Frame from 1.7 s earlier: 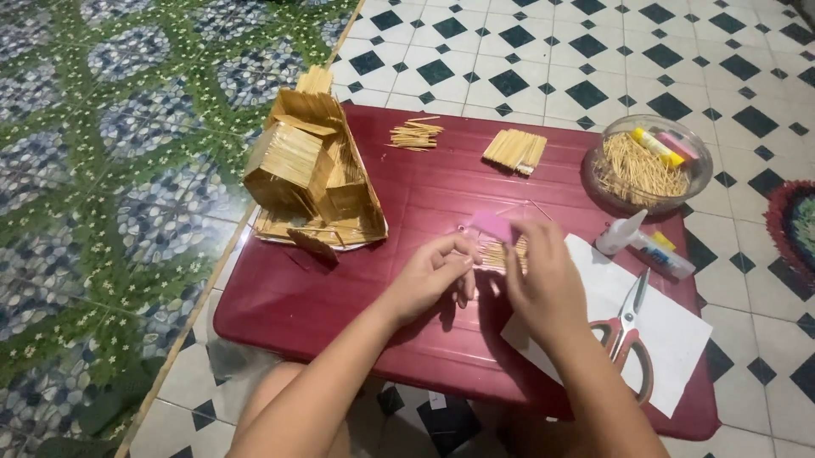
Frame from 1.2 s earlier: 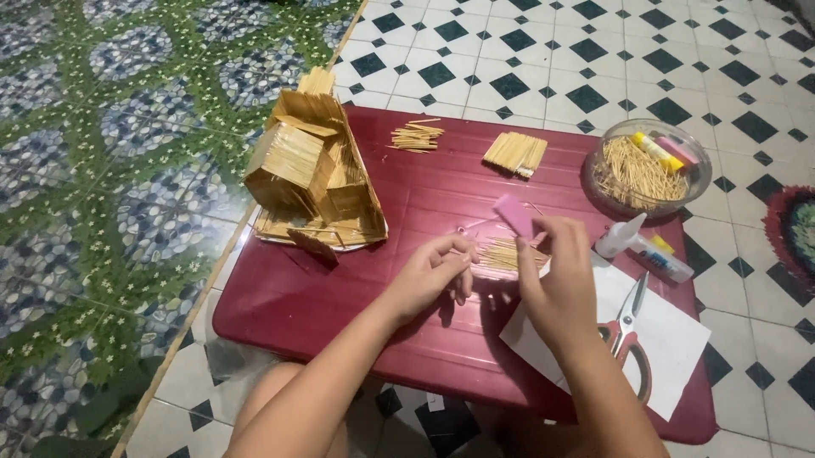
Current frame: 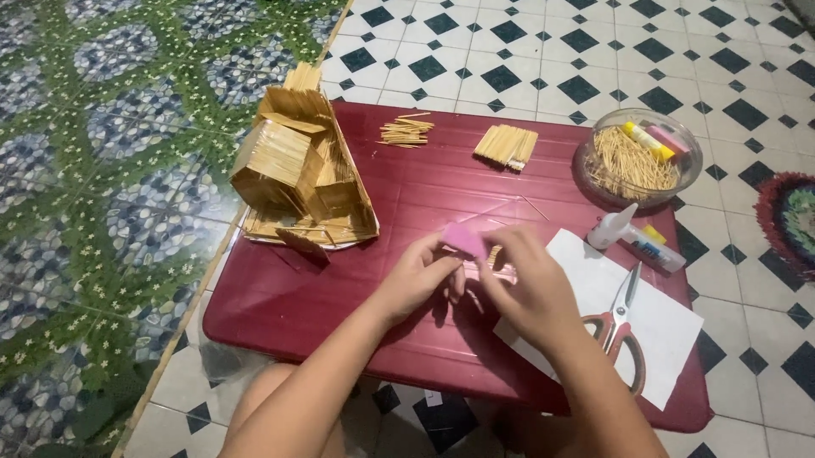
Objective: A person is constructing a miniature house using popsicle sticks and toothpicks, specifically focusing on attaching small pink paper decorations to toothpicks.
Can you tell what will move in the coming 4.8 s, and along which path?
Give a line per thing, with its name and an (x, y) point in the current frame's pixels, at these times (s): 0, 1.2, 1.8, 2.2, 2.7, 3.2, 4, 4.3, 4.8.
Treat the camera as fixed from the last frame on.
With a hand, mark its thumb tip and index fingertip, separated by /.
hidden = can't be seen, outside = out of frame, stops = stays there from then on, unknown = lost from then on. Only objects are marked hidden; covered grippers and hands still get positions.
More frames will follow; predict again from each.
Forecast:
small pink block: (465, 239) (497, 221) (478, 231) (495, 215) (480, 219) (473, 227) (504, 209) (452, 303) (451, 309)
wooden toothpick: hidden hidden hidden hidden hidden hidden (448, 229) (426, 209) hidden
left hand: (459, 257)/(472, 250) (458, 257)/(468, 255) (462, 256)/(474, 258) (455, 250)/(472, 253) (454, 252)/(472, 255) (454, 249)/(472, 254) (446, 242)/(464, 244) (421, 226)/(435, 230) (446, 241)/(459, 248)
right hand: (480, 263)/(482, 239) (507, 244)/(516, 225) (492, 257)/(499, 236) (509, 241)/(514, 215) (501, 244)/(493, 218) (498, 249)/(487, 222) (525, 239)/(522, 208) (481, 309)/(463, 294) (454, 282)/(465, 217)

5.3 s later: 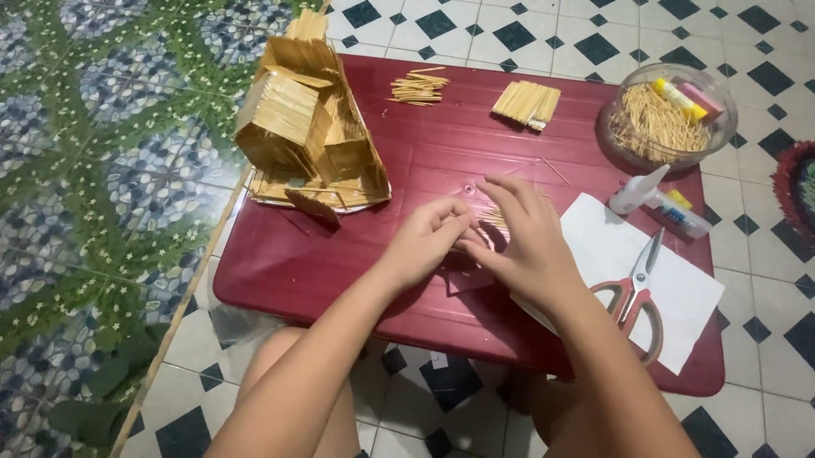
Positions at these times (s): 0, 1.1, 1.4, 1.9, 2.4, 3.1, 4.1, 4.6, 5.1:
left hand: (464, 215)/(477, 222) (430, 230)/(423, 241) (437, 232)/(424, 238) (438, 235)/(424, 239) (440, 234)/(425, 239) (435, 247)/(427, 239) stops
right hand: (466, 248)/(476, 183) (441, 266)/(440, 217) (439, 268)/(440, 219) (438, 267)/(440, 219) (441, 264)/(440, 218) (441, 263)/(441, 219) (439, 265)/(443, 217) (460, 245)/(447, 232) (465, 245)/(450, 239)

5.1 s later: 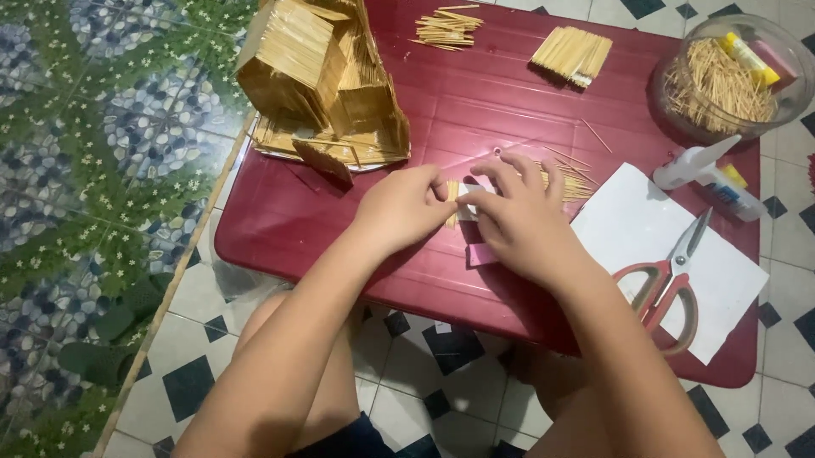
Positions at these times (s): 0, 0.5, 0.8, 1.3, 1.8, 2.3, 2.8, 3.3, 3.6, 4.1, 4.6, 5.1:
small pink block: (484, 254) (484, 254) (484, 254) (484, 254) (484, 254) (484, 254) (484, 254) (484, 254) (484, 254) (484, 254) (493, 244) (551, 163)
wooden toothpick: hidden hidden hidden hidden hidden hidden (537, 165) (504, 178) (525, 157) (492, 178) (467, 132) (496, 146)
left hand: (447, 211)/(440, 205) (446, 210)/(441, 209) (447, 208)/(442, 208) (448, 196)/(438, 202) (445, 184)/(434, 200) (453, 179)/(443, 185) (488, 183)/(486, 183) (499, 190)/(514, 178) (482, 166)/(498, 165) (494, 170)/(488, 114) (467, 138)/(481, 142) (496, 175)/(514, 157)
right hand: (486, 215)/(469, 207) (472, 226)/(469, 216) (472, 227)/(467, 216) (485, 217)/(475, 203) (554, 177)/(568, 181) (545, 181)/(547, 173) (541, 167)/(544, 158) (505, 168)/(509, 168) (528, 175)/(531, 165) (504, 195)/(492, 183) (485, 261)/(481, 232) (544, 181)/(561, 159)

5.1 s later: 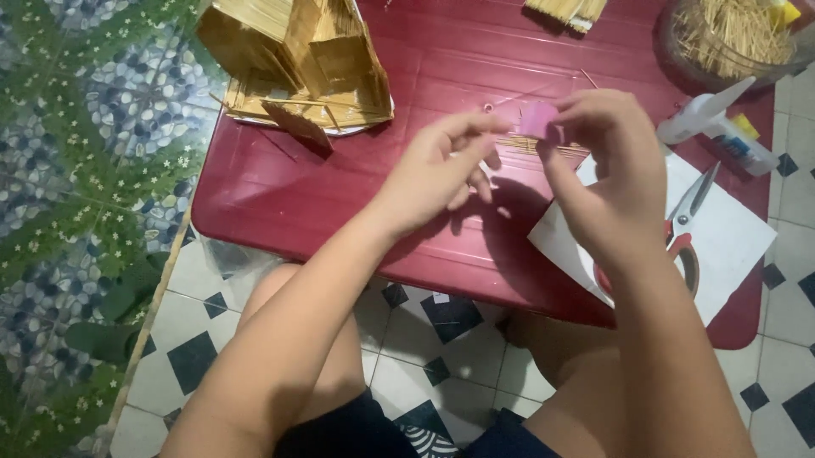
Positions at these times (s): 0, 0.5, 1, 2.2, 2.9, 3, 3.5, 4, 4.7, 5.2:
small pink block: (539, 120) (548, 93) (548, 99) (526, 112) (516, 124) (571, 87) (532, 111) (510, 117) (506, 113) (558, 80)
wooden toothpick: (491, 109) (526, 125) (525, 128) (516, 140) (523, 126) (524, 124) hidden hidden hidden (518, 121)
left hand: (491, 142)/(512, 121) (503, 156)/(526, 156) (498, 153)/(524, 135) (511, 163)/(514, 159) (511, 159)/(528, 134) (511, 167)/(515, 158) (512, 161)/(519, 155) (507, 152)/(523, 131) (506, 151)/(525, 130) (504, 149)/(517, 151)
right hand: (543, 146)/(561, 119) (556, 120)/(556, 105) (554, 138)/(559, 103) (544, 146)/(541, 121) (534, 168)/(533, 144) (582, 123)/(578, 105) (549, 150)/(551, 130) (536, 152)/(539, 109) (525, 151)/(530, 102) (577, 114)/(583, 82)

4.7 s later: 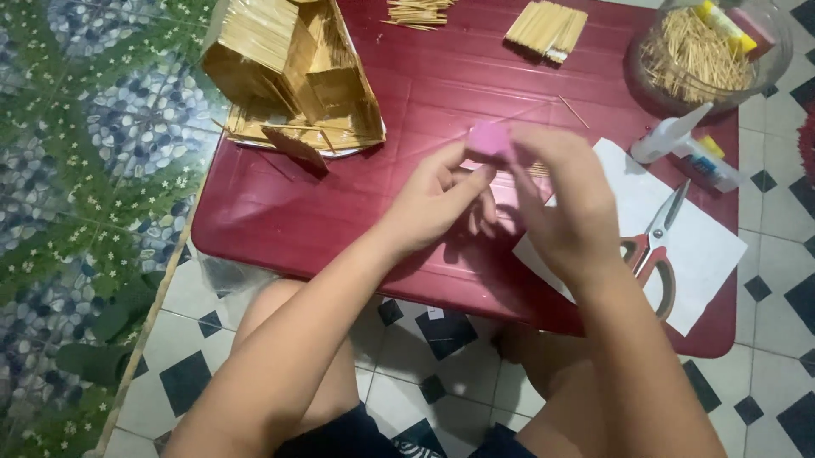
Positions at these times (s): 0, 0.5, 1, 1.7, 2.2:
small pink block: (490, 140) (536, 111) (504, 132) (529, 125) (504, 140)
left hand: (492, 173)/(509, 154) (490, 172)/(502, 173) (477, 181)/(506, 160) (482, 168)/(503, 170) (489, 170)/(502, 166)
right hand: (509, 173)/(511, 130) (555, 141)/(557, 113) (522, 161)/(525, 132) (536, 147)/(545, 119) (528, 161)/(519, 128)

